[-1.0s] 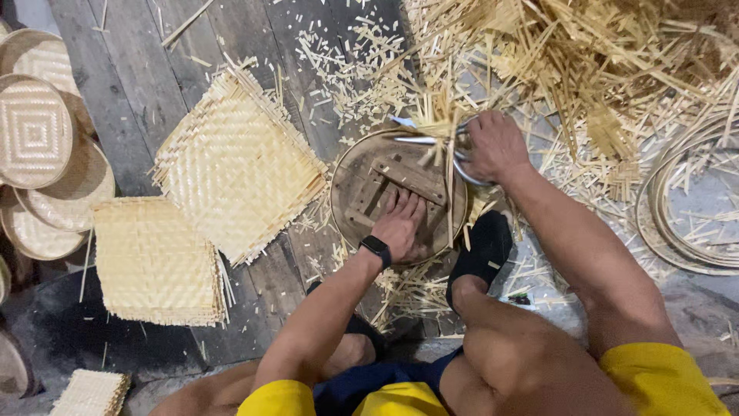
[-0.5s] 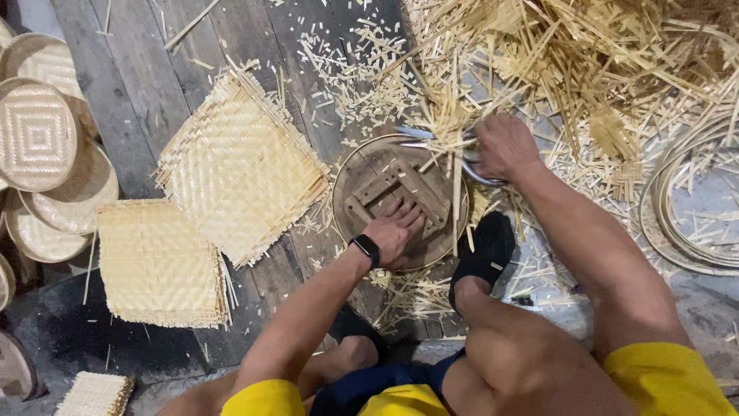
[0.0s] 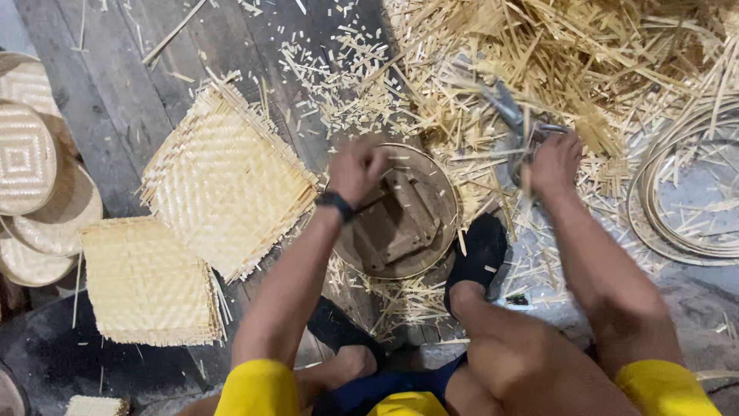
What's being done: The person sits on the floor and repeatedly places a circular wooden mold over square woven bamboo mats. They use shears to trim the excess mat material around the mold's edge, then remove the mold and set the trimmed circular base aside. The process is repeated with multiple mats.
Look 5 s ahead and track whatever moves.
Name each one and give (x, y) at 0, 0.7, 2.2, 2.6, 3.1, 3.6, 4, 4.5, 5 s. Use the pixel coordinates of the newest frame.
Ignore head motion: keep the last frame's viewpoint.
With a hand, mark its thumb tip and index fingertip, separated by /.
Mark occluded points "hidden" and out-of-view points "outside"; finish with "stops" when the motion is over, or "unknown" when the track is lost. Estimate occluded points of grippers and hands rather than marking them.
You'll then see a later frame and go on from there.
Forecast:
round wooden mold: (393, 211) (395, 216) (402, 162) (433, 179) (542, 154) (524, 183) (428, 187) (412, 189) hidden
round woven bamboo tray: (393, 211) (396, 217) (285, 210) (306, 216) (310, 159) outside stops
square woven bamboo mat: (227, 181) (227, 181) (227, 181) (227, 181) (227, 181) (227, 181) (236, 196) (204, 206) (345, 200)
left hand: (384, 152)/(381, 146) (377, 144)/(371, 145) (398, 242)/(378, 231) (396, 243)/(377, 213) (348, 208)/(358, 201) (319, 106)/(291, 90) (308, 240)/(273, 211) (218, 215)/(218, 213) (403, 273)/(398, 274)
right hand: (528, 147)/(551, 133) (446, 189)/(452, 190) (411, 195)/(414, 168) (438, 195)/(433, 185) (585, 184)/(565, 133) (564, 202)/(541, 163) (482, 170)/(452, 157) (472, 196)/(461, 185) (454, 175)/(439, 179)

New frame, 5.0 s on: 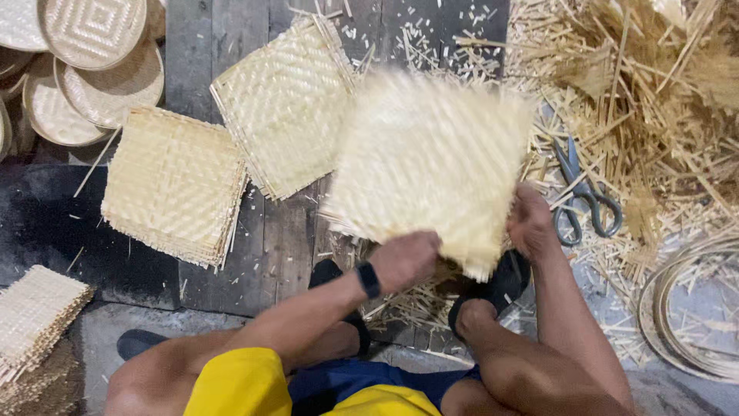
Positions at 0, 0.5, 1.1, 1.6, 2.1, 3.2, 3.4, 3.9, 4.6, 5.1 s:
thin bamboo hoop: hidden hidden hidden hidden hidden outside outside (490, 136) (455, 118) (437, 183)
left hand: (442, 257)/(435, 256) (352, 179)/(340, 182) (354, 192)/(340, 194) (368, 189)/(364, 191) (354, 178)/(331, 169) (425, 221)/(412, 152) (466, 152)/(440, 104) (315, 116)/(336, 137) (457, 240)/(450, 223) (316, 131)/(318, 165)
right hand: (520, 191)/(498, 190) (481, 185)/(492, 182) (414, 216)/(419, 181) (415, 213)/(421, 177) (414, 209)/(422, 173) outside outside outside/(702, 53) (588, 135)/(537, 114) (593, 136)/(589, 184)

